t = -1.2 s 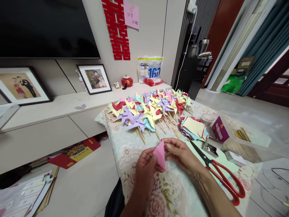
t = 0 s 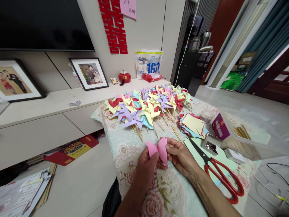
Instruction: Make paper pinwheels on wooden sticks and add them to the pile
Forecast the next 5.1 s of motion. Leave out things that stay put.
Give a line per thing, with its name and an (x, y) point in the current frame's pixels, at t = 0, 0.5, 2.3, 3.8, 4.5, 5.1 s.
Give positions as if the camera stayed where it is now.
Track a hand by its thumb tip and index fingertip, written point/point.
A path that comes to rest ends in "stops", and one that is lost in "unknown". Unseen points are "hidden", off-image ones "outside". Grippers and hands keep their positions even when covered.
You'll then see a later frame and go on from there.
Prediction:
pink paper square: (158, 151) (158, 153) (154, 155) (161, 153) (166, 150) (153, 153)
left hand: (162, 151)/(161, 149) (161, 151)/(159, 149) (142, 146)/(156, 145) (160, 153)/(159, 159) (170, 162)/(151, 139) (153, 150)/(147, 142)
right hand: (164, 146)/(161, 140) (165, 148)/(161, 140) (164, 154)/(161, 155) (169, 151)/(166, 151) (166, 154)/(165, 135) (163, 155)/(163, 132)

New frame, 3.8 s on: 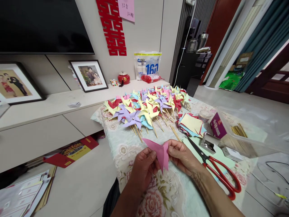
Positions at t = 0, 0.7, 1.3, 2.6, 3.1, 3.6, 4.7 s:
pink paper square: (160, 152) (165, 149) (152, 152) (160, 152) (161, 155) (162, 160) (162, 153)
left hand: (159, 151)/(158, 157) (169, 160)/(150, 139) (152, 149)/(146, 142) (155, 147)/(157, 145) (159, 152)/(160, 148) unknown
right hand: (167, 149)/(164, 149) (164, 153)/(163, 134) (161, 154)/(162, 132) (165, 147)/(167, 131) (165, 147)/(166, 132) (165, 151)/(163, 136) (165, 152)/(164, 135)

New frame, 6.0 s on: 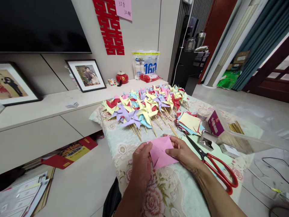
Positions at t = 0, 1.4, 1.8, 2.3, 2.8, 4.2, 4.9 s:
pink paper square: (162, 151) (162, 151) (164, 148) (163, 161) (154, 145) stops
left hand: (155, 143)/(153, 144) (145, 138)/(155, 142) (157, 146)/(161, 147) (166, 159)/(165, 150) (159, 144)/(155, 142) (157, 148)/(155, 148) (156, 150)/(155, 150)
right hand: (165, 152)/(162, 138) (165, 149)/(161, 135) (167, 142)/(169, 129) (164, 152)/(160, 137) (160, 158)/(158, 155) (161, 152)/(162, 157) (162, 152)/(163, 158)

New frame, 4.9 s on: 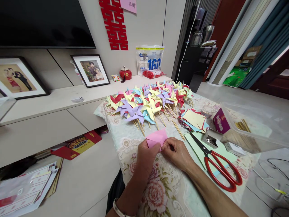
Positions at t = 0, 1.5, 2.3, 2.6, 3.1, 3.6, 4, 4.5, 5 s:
pink paper square: (157, 140) (164, 153) (166, 143) (167, 142) (165, 151) (171, 164) (173, 167) (161, 146) (156, 140)
left hand: (160, 145)/(158, 145) (159, 151)/(164, 146) (163, 140)/(162, 145) (171, 145)/(167, 147) (163, 153)/(159, 154) (163, 166)/(161, 163) (165, 168)/(164, 167) (161, 146)/(157, 147) (158, 140)/(152, 142)
right hand: (165, 147)/(165, 153) (164, 150)/(163, 130) (168, 145)/(169, 124) (167, 143)/(169, 124) (174, 137)/(168, 133) (167, 143)/(169, 149) (166, 146)/(169, 150) (180, 133)/(177, 131) (166, 148)/(162, 144)

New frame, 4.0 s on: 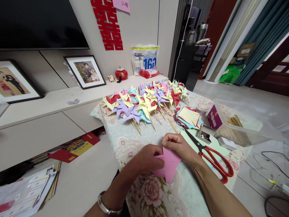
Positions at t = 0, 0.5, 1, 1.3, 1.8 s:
pink paper square: (168, 163) (156, 143) (151, 138) (150, 137) (151, 135)
left hand: (160, 164)/(159, 163) (156, 143)/(152, 145) (153, 138)/(148, 141) (153, 137)/(147, 140) (154, 137)/(150, 139)
right hand: (161, 144)/(164, 147) (174, 131)/(171, 128) (160, 146)/(157, 142) (160, 149)/(153, 147) (156, 145)/(155, 148)

